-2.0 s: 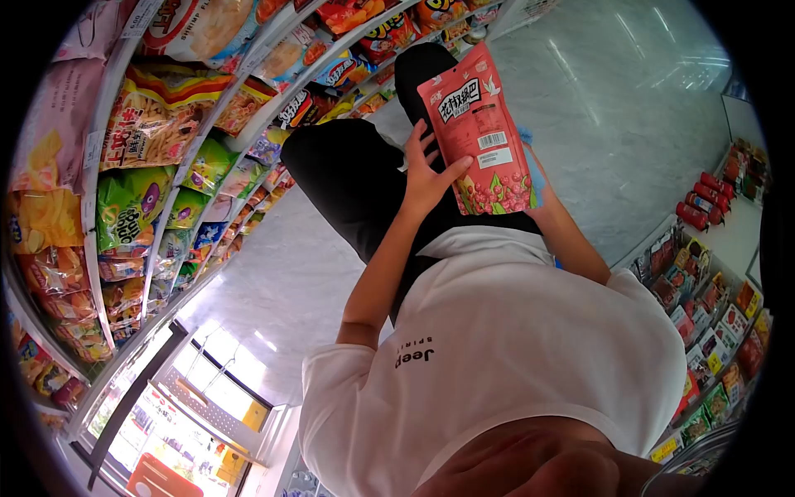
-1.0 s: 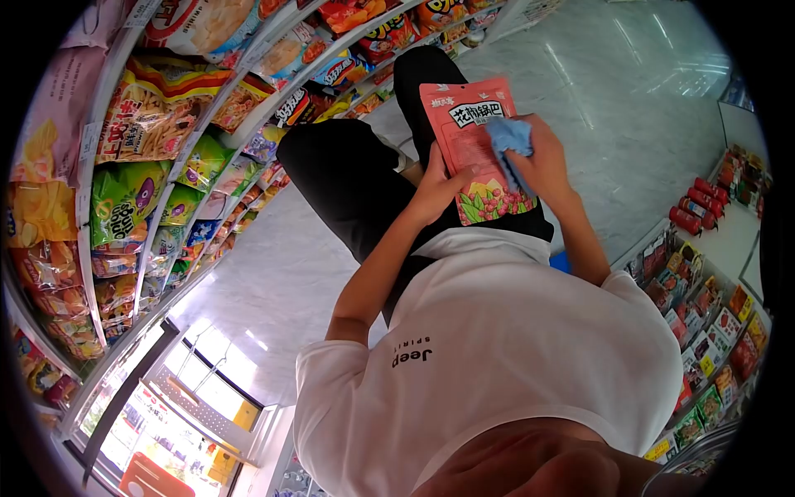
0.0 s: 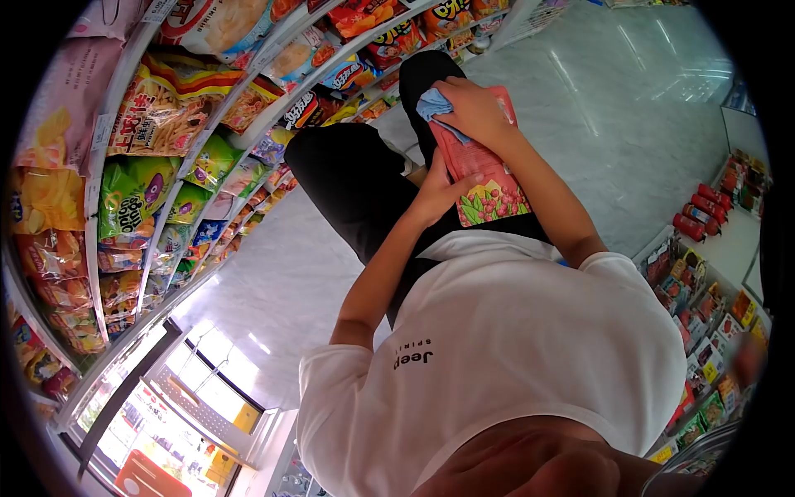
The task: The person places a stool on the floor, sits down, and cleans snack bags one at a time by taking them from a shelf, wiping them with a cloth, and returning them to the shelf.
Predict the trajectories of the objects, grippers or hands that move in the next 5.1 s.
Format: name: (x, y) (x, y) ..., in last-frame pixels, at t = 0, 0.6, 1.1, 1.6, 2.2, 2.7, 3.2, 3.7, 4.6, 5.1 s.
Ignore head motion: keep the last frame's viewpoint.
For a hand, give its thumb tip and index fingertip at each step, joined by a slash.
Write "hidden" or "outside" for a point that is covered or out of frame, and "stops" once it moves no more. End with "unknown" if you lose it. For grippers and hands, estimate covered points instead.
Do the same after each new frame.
pink snack bag: (482, 164) (483, 158) (485, 158) (484, 158) (484, 157) (483, 157) (484, 157) (478, 147) (482, 159) (481, 165)
blue cloth: (435, 107) (459, 82) (489, 82) (504, 112) (520, 138) (505, 94) (487, 113) (478, 166) (454, 93) (445, 131)
right hand: (437, 116)/(434, 89) (460, 86)/(464, 64) (488, 89)/(492, 70) (501, 117)/(506, 96) (515, 141)/(526, 127) (502, 101)/(514, 87) (488, 124)/(491, 97) (482, 179)/(474, 145) (454, 102)/(459, 78) (451, 137)/(443, 114)

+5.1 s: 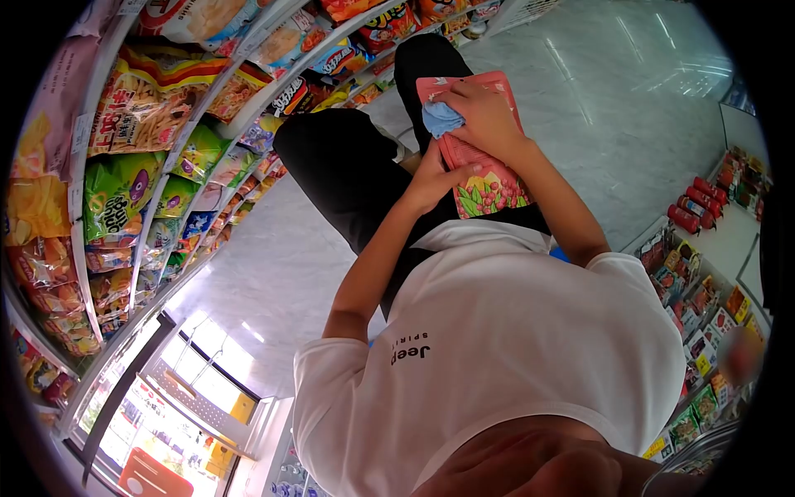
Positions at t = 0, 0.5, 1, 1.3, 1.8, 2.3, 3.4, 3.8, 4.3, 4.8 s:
pink snack bag: (478, 154) (475, 138) (473, 139) (478, 139) (477, 140) (471, 139) (475, 145) (472, 142) (471, 139) (450, 112)
blue cloth: (441, 118) (462, 160) (462, 174) (476, 207) (484, 205) (493, 148) (532, 159) (524, 148) (496, 84) (488, 119)
left hand: (480, 168)/(462, 126) (440, 131)/(466, 128) (438, 132)/(464, 129) (447, 135)/(464, 127) (460, 158)/(457, 124) (463, 161)/(460, 123) (456, 161)/(456, 124) (456, 161)/(457, 124) (456, 161)/(446, 121) (440, 146)/(430, 110)
right hand: (448, 125)/(439, 101) (475, 164)/(459, 140) (477, 177)/(462, 157) (492, 210)/(472, 193) (495, 208)/(482, 189) (493, 156)/(495, 128) (526, 162)/(536, 148) (522, 156)/(533, 140) (495, 91)/(506, 67) (484, 130)/(480, 104)

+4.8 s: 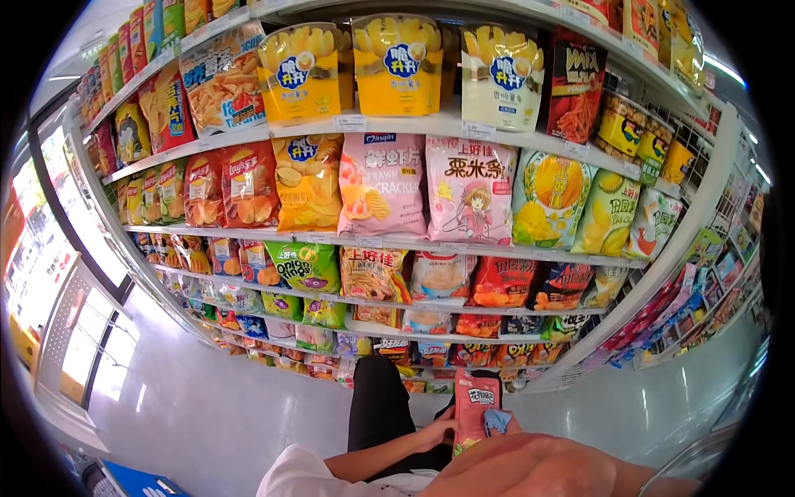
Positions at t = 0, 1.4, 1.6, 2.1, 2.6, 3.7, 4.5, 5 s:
pink snack bag: (477, 413) (480, 351) (485, 346) (438, 259) outside outside outside outside
blue cloth: (496, 422) hidden (544, 362) (488, 406) (529, 400) (534, 405) (535, 399) (531, 396)
left hand: (462, 424)/(465, 408) (475, 385)/(466, 363) (484, 380)/(470, 351) (456, 311)/(419, 275) outside outside outside outside
right hand: (490, 428)/(496, 414) (519, 367)/(505, 357) (535, 358)/(518, 346) (502, 381)/(484, 372) (545, 385)/(536, 381) (550, 390)/(544, 389) (545, 390)/(537, 387) (538, 394)/(532, 391)

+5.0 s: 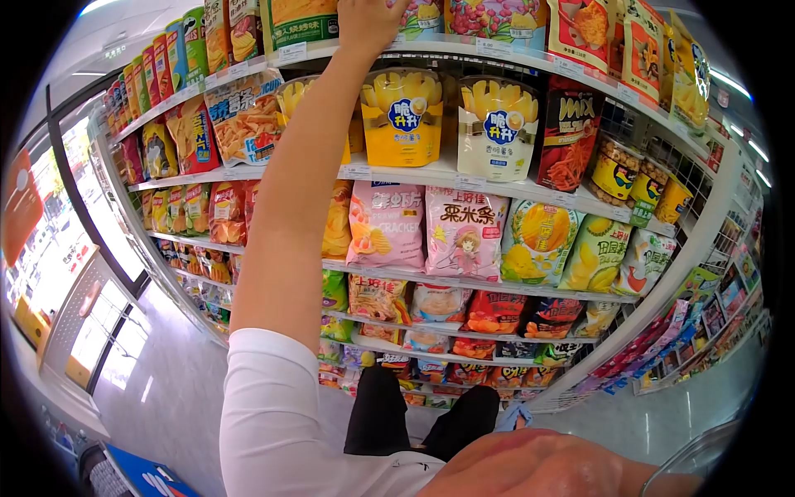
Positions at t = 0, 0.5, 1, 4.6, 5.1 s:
pink snack bag: (412, 17) (429, 19) (397, 5) stops
blue cloth: (513, 416) (509, 423) (510, 422) hidden (477, 418)

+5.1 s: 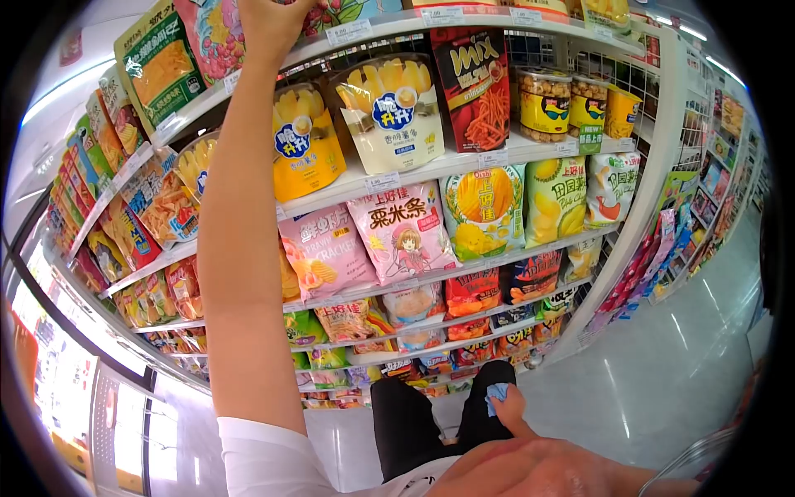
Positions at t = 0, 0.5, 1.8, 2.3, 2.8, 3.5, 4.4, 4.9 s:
yellow snack bag: (342, 12) outside (478, 397) (485, 416) (485, 422) (481, 424) stops
blue cloth: (496, 396) (496, 396) (521, 412) (515, 434) (510, 428) (504, 431) (494, 406) (486, 389)
left hand: outside outside (466, 430)/(447, 397) (477, 437)/(457, 404) (479, 429)/(477, 421) (476, 430)/(471, 421) stops
right hand: (491, 397)/(504, 389) (490, 397)/(505, 385) (531, 396)/(517, 395) (516, 422)/(511, 420) (510, 421)/(517, 414) (500, 431)/(511, 423) (491, 407)/(501, 396) (484, 395)/(493, 386)

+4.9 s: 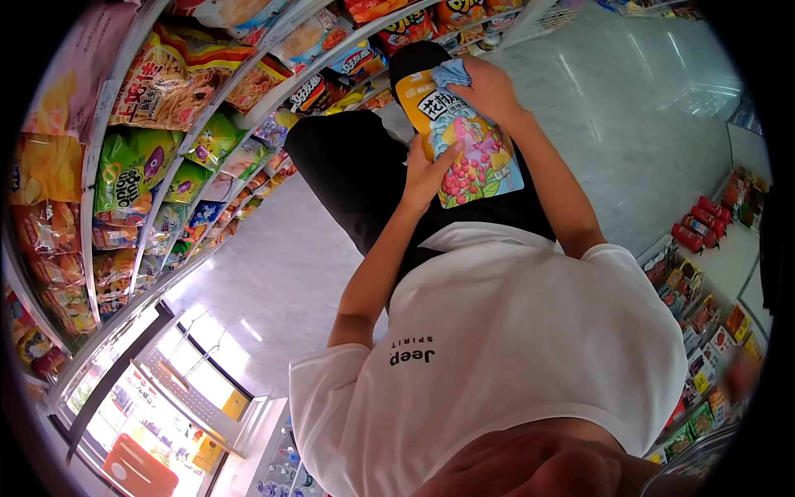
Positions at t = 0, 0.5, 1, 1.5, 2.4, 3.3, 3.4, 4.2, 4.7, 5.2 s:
yellow snack bag: (460, 134) (464, 136) (459, 137) (465, 141) (474, 138) (478, 145) (478, 144) (477, 144) (470, 137) (458, 125)
blue cloth: (451, 76) (436, 75) (389, 85) (415, 112) (450, 179) (462, 115) (455, 104) (485, 175) (497, 180) (500, 182)
left hand: (460, 143)/(446, 132) (460, 142)/(446, 130) (458, 143)/(444, 134) (453, 143)/(442, 132) (433, 138)/(438, 130) (437, 138)/(440, 132) (438, 137)/(440, 132) (444, 136)/(446, 142) (439, 132)/(442, 137) (429, 128)/(434, 131)
right hand: (450, 86)/(460, 70) (436, 85)/(442, 60) (396, 94)/(393, 69) (427, 119)/(416, 93) (468, 185)/(452, 165) (467, 128)/(467, 100) (459, 113)/(462, 86) (491, 190)/(485, 154) (505, 199)/(497, 163) (502, 186)/(501, 164)

